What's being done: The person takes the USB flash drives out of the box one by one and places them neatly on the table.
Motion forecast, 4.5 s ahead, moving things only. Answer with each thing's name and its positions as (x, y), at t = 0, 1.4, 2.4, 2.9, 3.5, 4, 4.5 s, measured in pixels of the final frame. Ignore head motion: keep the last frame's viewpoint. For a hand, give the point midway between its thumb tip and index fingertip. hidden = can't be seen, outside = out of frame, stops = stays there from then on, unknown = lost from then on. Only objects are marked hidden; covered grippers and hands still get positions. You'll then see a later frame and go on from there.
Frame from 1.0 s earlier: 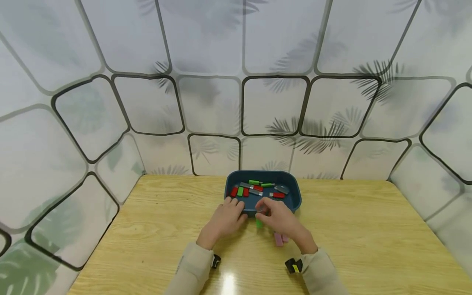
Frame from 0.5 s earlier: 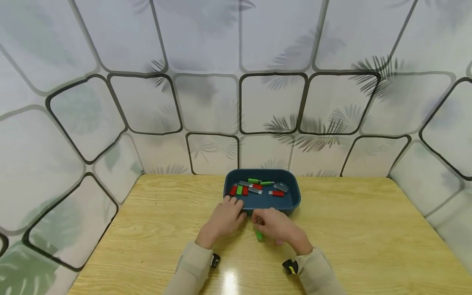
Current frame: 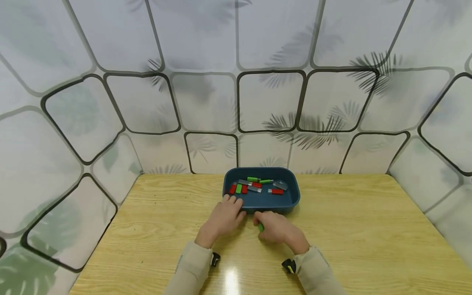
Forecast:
green USB flash drive: (261, 227) (266, 226) (271, 232) stops
right hand: (258, 231) (263, 229) (273, 231) (274, 231) (270, 231) (273, 232) (266, 222)

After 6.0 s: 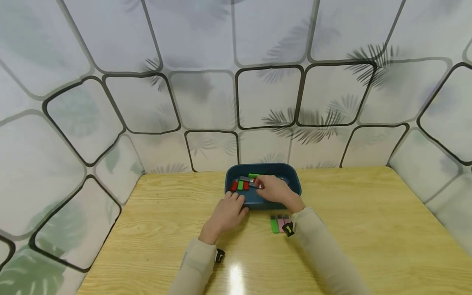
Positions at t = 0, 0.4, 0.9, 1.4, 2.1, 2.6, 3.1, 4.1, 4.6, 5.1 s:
red USB flash drive: (246, 185) (246, 185) (246, 185) (246, 185) (246, 187) (247, 186) (249, 184) (259, 176) (264, 184) (255, 212)
right hand: (255, 189) (251, 199) (249, 195) (244, 195) (241, 191) (245, 189) (252, 189) (257, 180) (261, 180) (250, 207)

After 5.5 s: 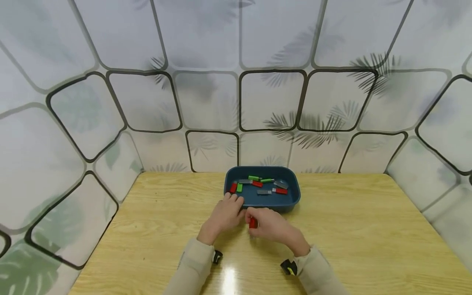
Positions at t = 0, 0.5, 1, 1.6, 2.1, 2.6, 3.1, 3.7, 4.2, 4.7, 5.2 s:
red USB flash drive: (253, 223) (250, 226) (253, 225) (256, 225) (259, 225) (260, 226) (263, 226) stops
right hand: (248, 227) (245, 229) (250, 227) (252, 229) (255, 229) (257, 229) (260, 228) (262, 228) (266, 229) (267, 229) (259, 225)

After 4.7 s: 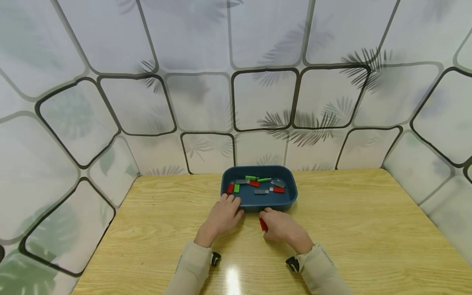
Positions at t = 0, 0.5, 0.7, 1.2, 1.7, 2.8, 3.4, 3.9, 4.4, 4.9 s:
right hand: (264, 229) (256, 225) (254, 213) (268, 195) (267, 205) (267, 206) (254, 196) (256, 194) (262, 196) (261, 191)

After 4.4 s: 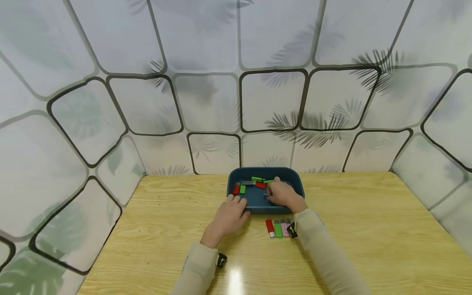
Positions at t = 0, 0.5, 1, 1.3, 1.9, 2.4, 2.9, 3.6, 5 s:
gray USB flash drive: (269, 191) (270, 188) (265, 194) (260, 203) (258, 223) (252, 233) (256, 230) (259, 224) (265, 224)
right hand: (268, 198) (268, 193) (260, 196) (256, 203) (254, 226) (248, 236) (251, 233) (255, 226) (262, 227)

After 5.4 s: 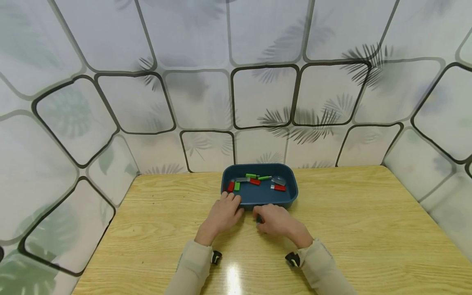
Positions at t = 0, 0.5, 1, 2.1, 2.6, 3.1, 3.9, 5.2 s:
right hand: (255, 222) (262, 201) (265, 195) (250, 199) (250, 195) (248, 199) (247, 199) (236, 191)

